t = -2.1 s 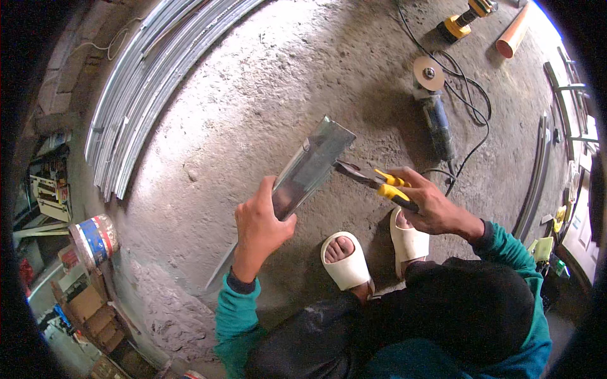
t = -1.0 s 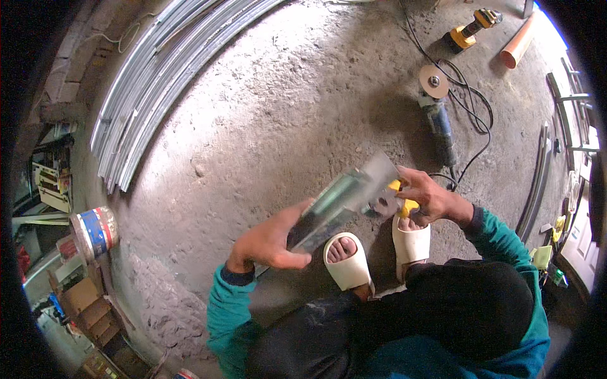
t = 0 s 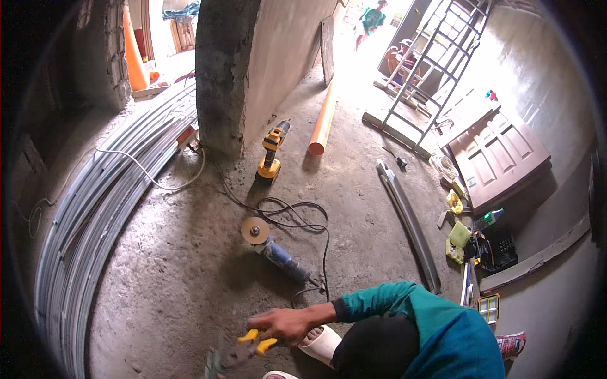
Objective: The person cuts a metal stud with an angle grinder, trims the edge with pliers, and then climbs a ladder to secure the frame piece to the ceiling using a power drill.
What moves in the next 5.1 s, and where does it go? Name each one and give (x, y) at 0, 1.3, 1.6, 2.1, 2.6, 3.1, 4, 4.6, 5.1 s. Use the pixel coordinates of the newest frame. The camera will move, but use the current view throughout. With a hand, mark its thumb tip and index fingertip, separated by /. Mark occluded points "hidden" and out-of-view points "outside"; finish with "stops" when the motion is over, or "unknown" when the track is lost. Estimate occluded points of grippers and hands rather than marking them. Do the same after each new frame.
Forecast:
short silver metal stud: (213, 366) (189, 354) (186, 363) (181, 369) outside (185, 378) outside (189, 371) (207, 373)
yellow-handled pliers: (250, 345) (240, 339) (232, 339) (220, 352) (227, 352) (228, 351) (220, 351) (232, 345) (239, 344)
left hand: outside/(202, 369) outside/(188, 364) outside/(184, 371) outside/(174, 374) outside/(178, 376) outside/(171, 374) outside/(165, 372) outside/(185, 369) outside/(213, 378)
right hand: (279, 346)/(262, 339) (280, 351)/(259, 341) (270, 350)/(258, 342) (245, 365)/(240, 361) (249, 364)/(238, 359) (246, 363)/(236, 356) (239, 364)/(226, 357) (253, 356)/(234, 349) (264, 343)/(248, 340)

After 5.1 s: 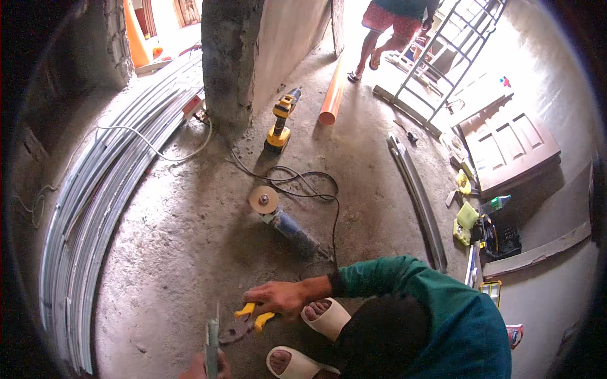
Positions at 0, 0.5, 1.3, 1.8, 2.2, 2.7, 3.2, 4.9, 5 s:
short silver metal stud: (211, 352) (201, 366) (186, 349) (189, 352) (179, 337) (184, 328) (182, 339) (173, 347) (154, 334)
yellow-handled pliers: (247, 320) (237, 333) (233, 322) (234, 323) (232, 323) (229, 305) (240, 314) (251, 315) (263, 288)
left hand: outside/(218, 358) outside/(203, 364) (193, 366)/(172, 348) (192, 365)/(175, 346) (174, 347)/(168, 341) (195, 340)/(182, 329) (192, 365)/(190, 353) (178, 359)/(174, 347) (164, 350)/(159, 339)
right hand: (273, 319)/(256, 315) (254, 338)/(238, 331) (258, 338)/(242, 327) (253, 338)/(244, 332) (255, 341)/(251, 332) (254, 322)/(247, 316) (261, 325)/(244, 320) (275, 323)/(264, 318) (279, 308)/(270, 303)

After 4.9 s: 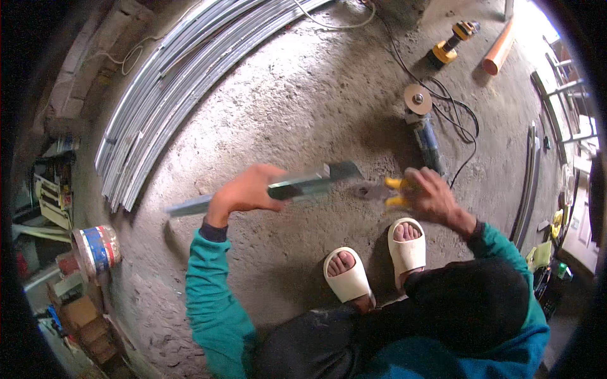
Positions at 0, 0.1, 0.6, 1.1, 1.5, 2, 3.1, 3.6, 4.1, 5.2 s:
short silver metal stud: (285, 189) (265, 165) (276, 192) (225, 217) (212, 222) (226, 199) (261, 193) (273, 187) (218, 185) (271, 168)
yellow-handled pliers: (389, 191) (414, 170) (393, 179) (377, 197) (374, 225) (377, 208) (341, 245) (331, 244) (366, 185) (392, 205)
left hand: (283, 206)/(283, 190) (268, 189)/(266, 174) (285, 210)/(286, 190) (266, 225)/(256, 209) (232, 241)/(221, 236) (236, 195)/(228, 200) (256, 157)/(258, 162) (271, 146)/(270, 153) (199, 183)/(210, 171) (256, 163)/(254, 157)
right hand: (409, 212)/(402, 201) (418, 199)/(413, 189) (405, 202)/(401, 196) (390, 224)/(382, 203) (383, 251)/(371, 229) (389, 239)/(377, 220) (375, 256)/(353, 244) (366, 254)/(346, 243) (393, 198)/(381, 186) (396, 232)/(389, 216)

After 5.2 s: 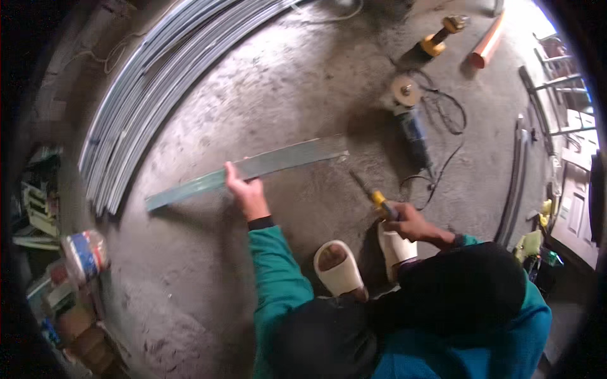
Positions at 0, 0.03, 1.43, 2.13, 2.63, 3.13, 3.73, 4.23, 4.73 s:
short silver metal stud: (249, 169) (241, 176) (295, 163) (283, 164) (280, 183) (361, 104) (350, 127) (335, 138) (335, 129)
yellow-handled pliers: (377, 199) (370, 197) (383, 171) (377, 169) (376, 162) (402, 145) (394, 154) (400, 164) (399, 149)
left hand: (233, 165)/(230, 158) (228, 170)/(229, 164) (342, 152)/(328, 127) (335, 150)/(322, 126) (322, 150)/(317, 130) (356, 129)/(348, 98) (348, 161)/(333, 115) (337, 161)/(327, 122) (336, 153)/(328, 118)
right hand: (383, 226)/(375, 210) (382, 228)/(373, 214) (395, 199)/(385, 179) (388, 196)/(377, 180) (383, 190)/(378, 188) (412, 169)/(405, 157) (410, 174)/(402, 162) (405, 197)/(392, 169) (405, 176)/(395, 155)

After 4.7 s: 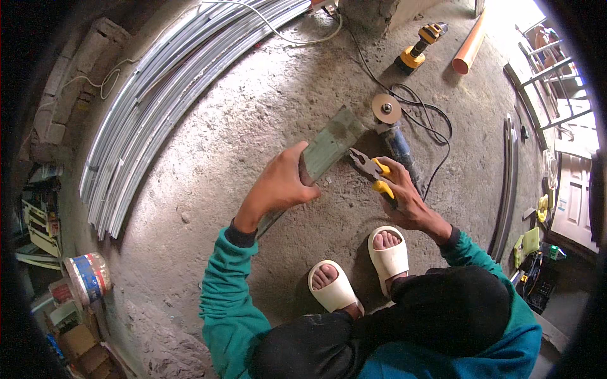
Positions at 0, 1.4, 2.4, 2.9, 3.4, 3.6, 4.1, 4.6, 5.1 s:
short silver metal stud: (315, 161) (327, 157) (280, 190) (287, 171) (300, 185) (267, 201) (272, 189) (276, 180) (285, 139)
yellow-handled pliers: (377, 176) (339, 190) (371, 186) (367, 186) (369, 188) (363, 187) (360, 187) (358, 193) (365, 194)
left hand: (315, 184)/(310, 151) (317, 170)/(306, 141) (305, 171)/(297, 153) (297, 174)/(288, 152) (312, 196)/(309, 168) (302, 174)/(296, 154) (301, 177)/(289, 151) (302, 186)/(296, 154) (281, 159)/(269, 132)
right hand: (384, 201)/(373, 182) (400, 218)/(401, 218) (385, 216)/(374, 204) (380, 218)/(374, 208) (380, 209)/(371, 195) (381, 219)/(378, 216) (379, 221)/(376, 217) (381, 225)/(376, 218) (377, 222)/(373, 216)

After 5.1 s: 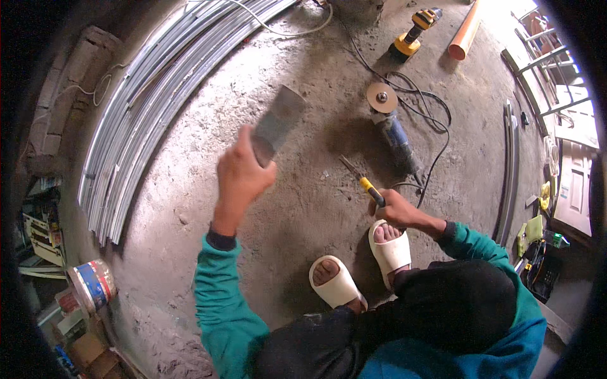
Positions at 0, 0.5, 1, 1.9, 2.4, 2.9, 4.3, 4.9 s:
short silver metal stud: (268, 137) (218, 135) hidden hidden hidden hidden hidden hidden
yellow-handled pliers: (365, 183) (337, 193) (330, 197) (352, 197) stops
left hand: (266, 160)/(251, 132) (224, 166)/(204, 137) (46, 116)/(67, 58) unknown
right hand: (376, 217)/(371, 211) (350, 211)/(347, 201) (317, 209)/(306, 152) unknown

